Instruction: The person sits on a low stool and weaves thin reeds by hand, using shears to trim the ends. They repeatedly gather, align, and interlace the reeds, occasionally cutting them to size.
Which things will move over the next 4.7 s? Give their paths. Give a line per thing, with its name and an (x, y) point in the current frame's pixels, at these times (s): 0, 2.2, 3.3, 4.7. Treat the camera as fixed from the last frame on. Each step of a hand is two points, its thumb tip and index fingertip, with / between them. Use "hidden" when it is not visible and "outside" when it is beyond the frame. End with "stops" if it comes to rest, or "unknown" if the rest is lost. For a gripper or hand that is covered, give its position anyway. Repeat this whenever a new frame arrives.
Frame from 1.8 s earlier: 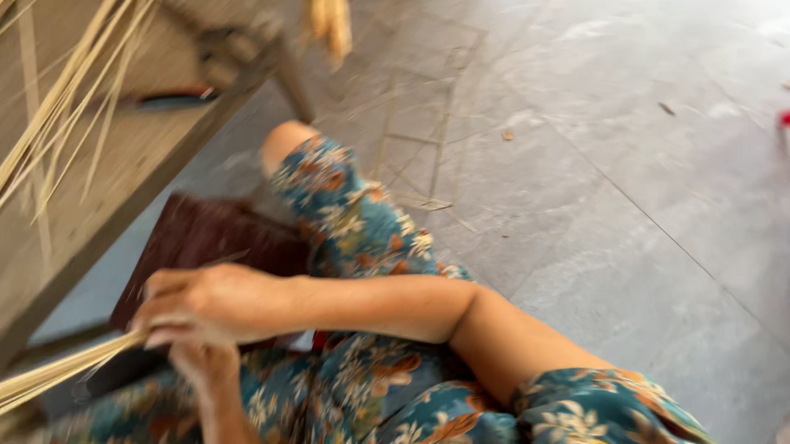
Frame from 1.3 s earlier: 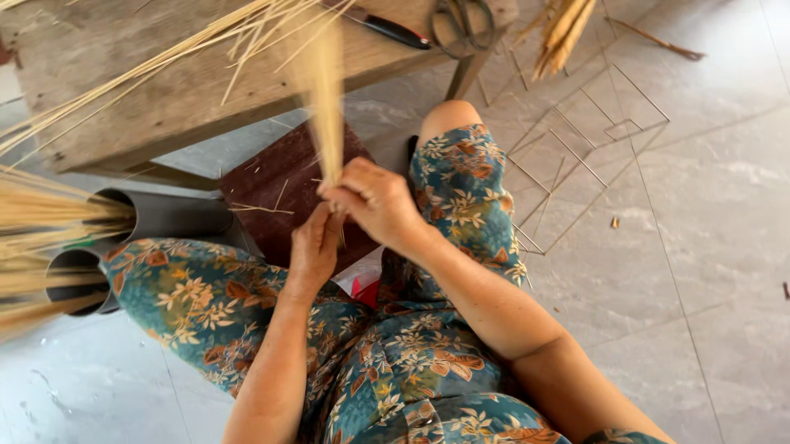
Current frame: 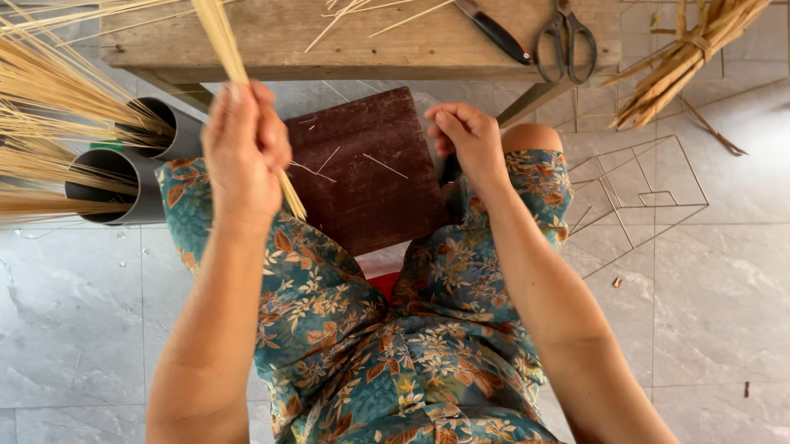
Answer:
thick bundle of thin reeds: (230, 59) (167, 27) (239, 51) (132, 44)
short thin reed tie strip: (311, 171) (311, 171) (328, 107) (344, 77)
left hand: (244, 93)/(267, 108) (163, 29)/(201, 51) (257, 57)/(269, 69) (164, 43)/(173, 58)

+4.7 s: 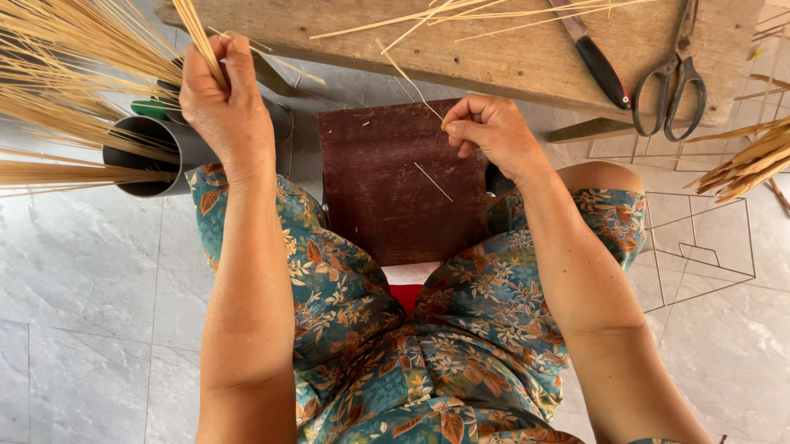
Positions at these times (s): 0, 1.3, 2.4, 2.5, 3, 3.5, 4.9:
thick bundle of thin reeds: (195, 31) (442, 43) (472, 51) (449, 47) (474, 40) (492, 18) outside
short thin reed tie strip: (413, 86) (422, 103) (415, 103) (397, 92) (411, 103) (409, 111) (391, 104)
left hand: (231, 35)/(236, 49) (397, 96)/(412, 70) (404, 108)/(418, 87) (400, 104)/(409, 85) (399, 108)/(412, 75) (424, 104)/(430, 73) (424, 86)/(417, 70)
right hand: (447, 126)/(447, 127) (445, 113)/(434, 109) (476, 67)/(467, 72) (459, 93)/(452, 90) (426, 99)/(422, 101) (442, 93)/(442, 92) (449, 87)/(451, 95)

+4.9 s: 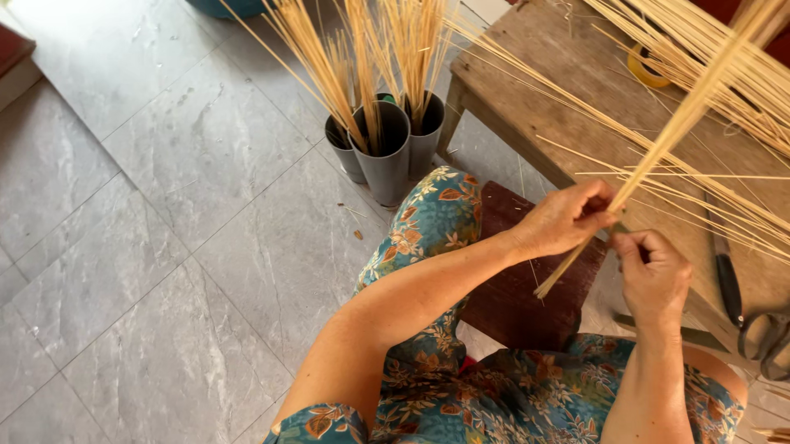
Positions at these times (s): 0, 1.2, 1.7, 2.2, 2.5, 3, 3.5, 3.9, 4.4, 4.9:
thick bundle of thin reeds: (660, 146) (631, 186) (627, 201) (620, 163) (467, 119) (188, 124) (330, 109) (333, 102) hidden hidden
left hand: (617, 223)/(615, 210) (604, 232)/(619, 217) (621, 256)/(640, 226) (618, 209)/(622, 208) (486, 162)/(500, 150) (253, 123)/(255, 122) (344, 132)/(332, 116) (342, 143)/(330, 128) (427, 144)/(423, 142) (631, 208)/(638, 164)
right hand: (626, 235)/(623, 242) (609, 240)/(612, 252) (624, 233)/(627, 253) (601, 239)/(588, 243) (588, 253)/(578, 259) (610, 273)/(604, 274) (614, 307)/(609, 305) (612, 304)/(607, 301) (679, 277)/(676, 276) (692, 282)/(725, 274)

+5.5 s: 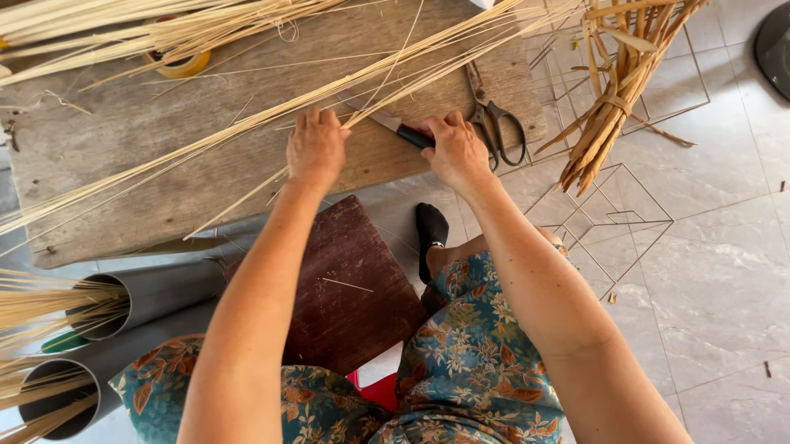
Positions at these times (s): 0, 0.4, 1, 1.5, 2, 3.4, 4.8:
small loose bunch of reeds: (401, 84) (370, 101) (402, 129) (409, 128) (450, 114) (346, 116) (444, 111)
single thin reed: hidden hidden hidden hidden hidden (320, 117) (239, 200)
left hand: (353, 125)/(335, 119) (320, 154)/(312, 153) (336, 156)/(325, 155) (355, 180)/(361, 177) (236, 142)/(235, 135) (288, 128)/(279, 128) (188, 260)/(201, 258)
right hand: (423, 155)/(424, 127) (415, 142)/(421, 119) (384, 125)/(377, 143) (394, 123)/(378, 134) (435, 109)/(414, 113) (333, 161)/(323, 192) (434, 95)/(423, 106)

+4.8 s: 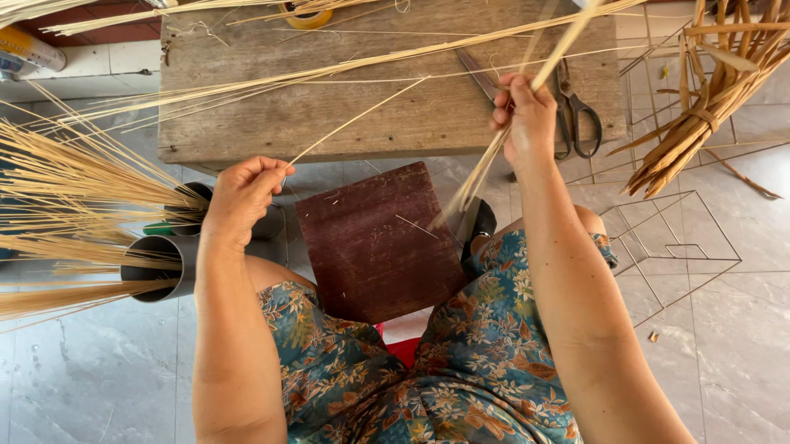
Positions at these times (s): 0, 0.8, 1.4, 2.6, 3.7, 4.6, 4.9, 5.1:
small loose bunch of reeds: (528, 92) (503, 76) (510, 40) (481, 58) (374, 101) (391, 137) stops
single thin reed: (333, 132) (237, 144) (231, 105) (270, 121) (273, 115) (243, 134) (244, 137) (253, 136)
left hand: (282, 172)/(292, 174) (205, 204)/(209, 201) (235, 142)/(238, 140) (282, 139)/(286, 132) (309, 132)/(310, 130) (241, 134)/(235, 135) (243, 136)/(234, 140) (246, 137)/(238, 141)
right hand: (522, 75)/(509, 83) (490, 60)/(479, 67) (481, 39)/(461, 47) (464, 58)/(445, 83) (377, 163)/(380, 170) (382, 170)/(381, 180) (421, 163)/(427, 164) (540, 114)/(542, 104)

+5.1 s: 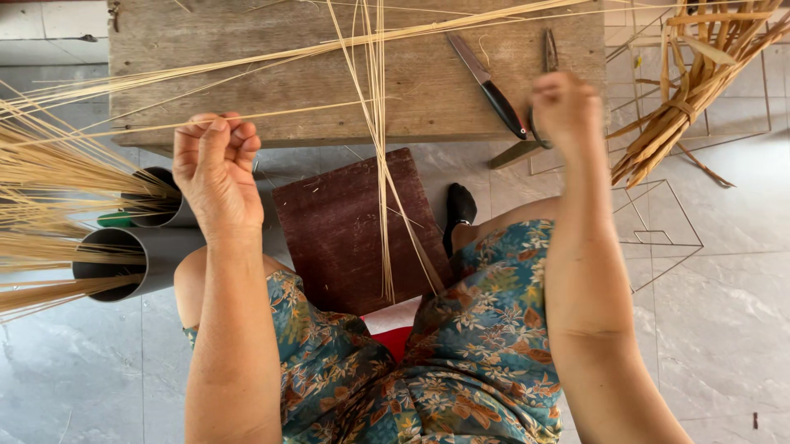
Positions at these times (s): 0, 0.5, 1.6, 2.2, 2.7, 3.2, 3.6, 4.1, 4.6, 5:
small loose bunch of reeds: (378, 123) (378, 123) (378, 123) (378, 123) (378, 123) (378, 123) (378, 123) (378, 123) (376, 127) (358, 76)
single thin reed: (228, 118) (224, 116) (240, 121) (410, 115) (301, 118) outside (7, 309) hidden hidden hidden
black-handled metal shears: (552, 80) (557, 91) (458, 128) (513, 84) (504, 64) (512, 73) (498, 75) (553, 69) (545, 57) (562, 56)
left hand: (220, 119)/(211, 124) (239, 113)/(233, 120) (281, 116)/(277, 122) (384, 155)/(379, 143) (288, 146)/(302, 143) outside (31, 296)/(22, 291) (130, 264)/(149, 262) (398, 148)/(371, 159) (372, 86)/(385, 97)
right hand: (529, 102)/(531, 91) (550, 117)/(571, 85) (431, 143)/(438, 127) (478, 80)/(502, 51) (483, 44)/(501, 25) (515, 43)/(521, 40) (498, 47)/(507, 42) (547, 43)/(556, 34) (530, 45)/(531, 40) (535, 65)/(538, 57)

